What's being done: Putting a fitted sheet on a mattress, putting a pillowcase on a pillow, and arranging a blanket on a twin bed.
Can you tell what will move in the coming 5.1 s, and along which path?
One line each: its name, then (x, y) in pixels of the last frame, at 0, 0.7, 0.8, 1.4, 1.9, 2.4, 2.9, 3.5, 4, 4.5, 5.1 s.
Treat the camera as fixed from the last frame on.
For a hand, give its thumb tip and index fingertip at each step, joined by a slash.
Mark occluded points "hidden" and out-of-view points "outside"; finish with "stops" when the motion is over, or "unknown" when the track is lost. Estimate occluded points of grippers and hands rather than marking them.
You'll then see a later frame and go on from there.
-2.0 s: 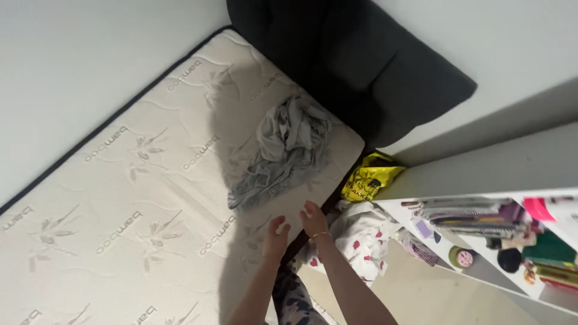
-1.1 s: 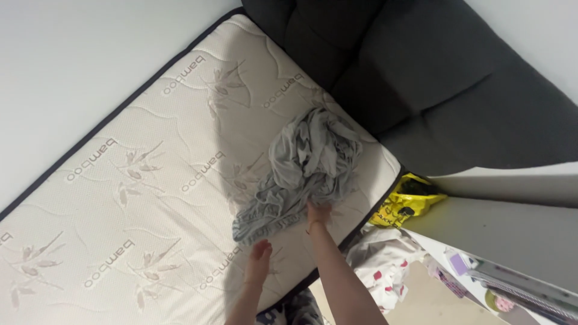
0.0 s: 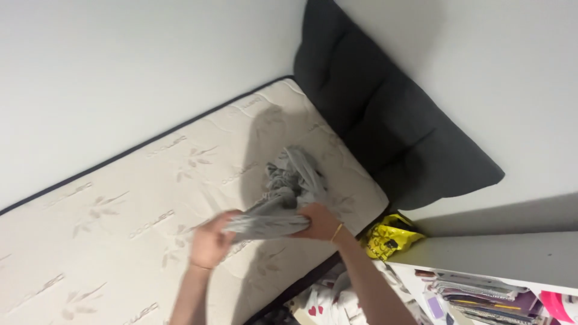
grey fitted sheet: (284, 199) (238, 266) (232, 269) (216, 266) (183, 288) (210, 242) (184, 276) (215, 268) (230, 258) (250, 250) (256, 238)
left hand: (230, 230)/(237, 213) (153, 289)/(143, 275) (202, 272)/(193, 252) (187, 224)/(194, 215) (131, 232)/(147, 216) (115, 223)/(141, 190) (93, 217)/(54, 189) (158, 242)/(165, 212) (119, 222)/(108, 188) (162, 202)/(151, 187) (283, 189)/(273, 195)
right hand: (290, 235)/(302, 224) (265, 254)/(277, 250) (249, 256)/(261, 256) (266, 229)/(270, 222) (232, 225)/(235, 223) (213, 246)/(223, 238) (249, 251)/(255, 256) (276, 245)/(287, 252) (353, 221)/(353, 219) (381, 208)/(384, 214) (281, 200)/(275, 196)

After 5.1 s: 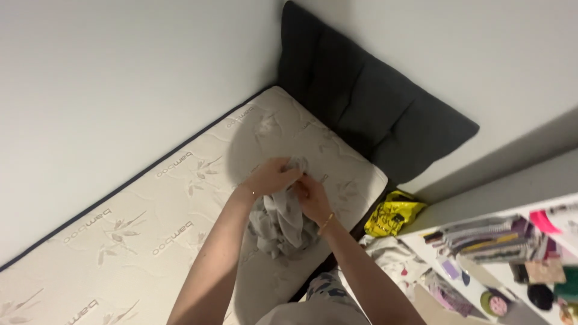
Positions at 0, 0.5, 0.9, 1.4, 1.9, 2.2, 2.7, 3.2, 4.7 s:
grey fitted sheet: (283, 215) (301, 158) (295, 148) (269, 143) (276, 146) (276, 147) (274, 142) (275, 159) (288, 164)
white bamboo-print mattress: (167, 244) (167, 244) (167, 244) (167, 244) (167, 244) (167, 244) (167, 244) (214, 174) (218, 173)
left hand: (299, 169)/(290, 178) (312, 119)/(318, 106) (272, 142)/(265, 148) (245, 91)/(236, 86) (254, 105)/(240, 91) (260, 117)/(246, 106) (261, 114)/(252, 99) (286, 123)/(280, 112) (279, 121)/(275, 131)
right hand: (296, 185)/(290, 183) (301, 130)/(303, 128) (291, 101)/(294, 95) (275, 116)/(279, 108) (273, 100)/(272, 94) (273, 101)/(274, 97) (273, 94)/(276, 94) (281, 131)/(283, 130) (299, 125)/(300, 132)

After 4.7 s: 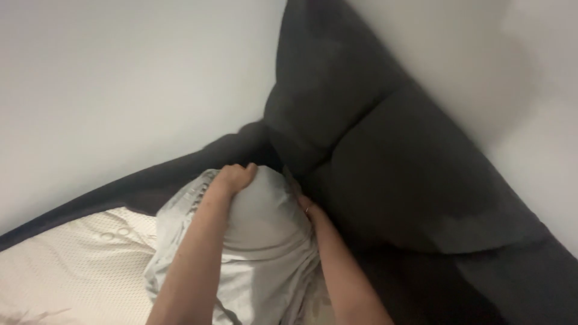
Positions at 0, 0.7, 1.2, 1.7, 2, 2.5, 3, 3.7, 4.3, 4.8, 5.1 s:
grey fitted sheet: (251, 253) (246, 245) (241, 248) (242, 284) (250, 304) (253, 303) (256, 287) (281, 297) (272, 301) (285, 296) (283, 313)
white bamboo-print mattress: (99, 275) (93, 295) (93, 295) (93, 295) (93, 295) (93, 295) (93, 295) hidden hidden hidden hidden
left hand: (255, 166)/(247, 175) (175, 183)/(151, 173) (222, 283)/(215, 260) outside outside outside outside outside outside outside outside
right hand: (290, 177)/(292, 177) (305, 247)/(341, 220) (306, 265)/(299, 258) outside/(351, 321) outside outside outside outside outside outside outside

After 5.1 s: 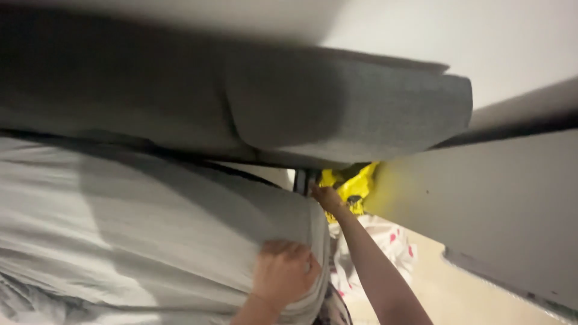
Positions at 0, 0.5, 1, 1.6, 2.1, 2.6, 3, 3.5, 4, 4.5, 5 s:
grey fitted sheet: (154, 239) (137, 237) (151, 239) (153, 240) (162, 227) (163, 233) (186, 245) (188, 246) (195, 273) outside outside
white bamboo-print mattress: hidden (23, 317) hidden hidden hidden outside stops
left hand: (313, 261)/(306, 266) (315, 288)/(307, 288) unknown
right hand: (313, 194)/(314, 192) (218, 179)/(228, 173) (239, 169)/(243, 166) (307, 195)/(303, 197) (317, 204)/(312, 204) (327, 236)/(320, 231) (319, 303)/(319, 292) (307, 307)/(304, 300) outside outside outside

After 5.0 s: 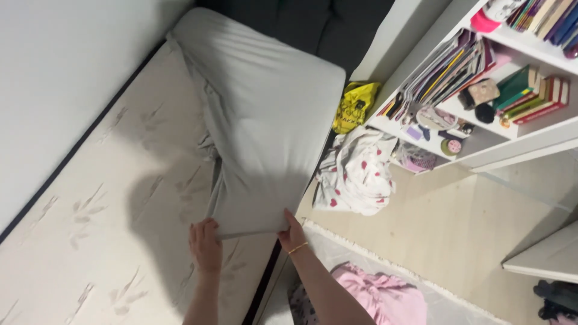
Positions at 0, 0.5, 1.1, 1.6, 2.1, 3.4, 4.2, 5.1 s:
grey fitted sheet: (262, 117) (230, 182) (210, 270) outside outside outside outside outside
left hand: (212, 232)/(216, 226) outside outside outside outside outside outside outside
right hand: (289, 211)/(284, 209) (254, 287)/(248, 278) outside outside outside outside outside outside

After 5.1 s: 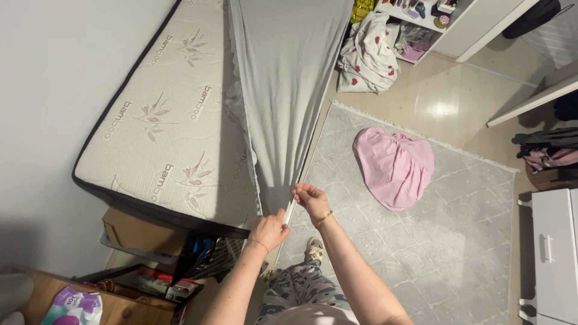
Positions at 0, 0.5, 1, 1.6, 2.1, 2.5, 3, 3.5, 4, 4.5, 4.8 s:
grey fitted sheet: (282, 86) (284, 78) (283, 73) (280, 105) (279, 135) (278, 159) (276, 168) (270, 164) (280, 153) (266, 112) (255, 103)
left hand: (285, 225)/(280, 217) (290, 235)/(286, 224) (294, 229)/(288, 221) (266, 236)/(265, 232) (265, 258)/(260, 248) (261, 261)/(258, 259) (262, 260)/(258, 258) (250, 264)/(246, 260) (236, 259)/(230, 256) (203, 227)/(204, 224) (170, 184)/(166, 183)
right hand: (299, 189)/(296, 185) (294, 154)/(290, 147) (284, 185)/(277, 187) (281, 227)/(278, 225) (300, 245)/(291, 235) (290, 240)/(289, 234) (286, 219)/(281, 215) (281, 202)/(273, 201) (301, 203)/(293, 204) (290, 159)/(292, 156) (259, 162)/(259, 160)

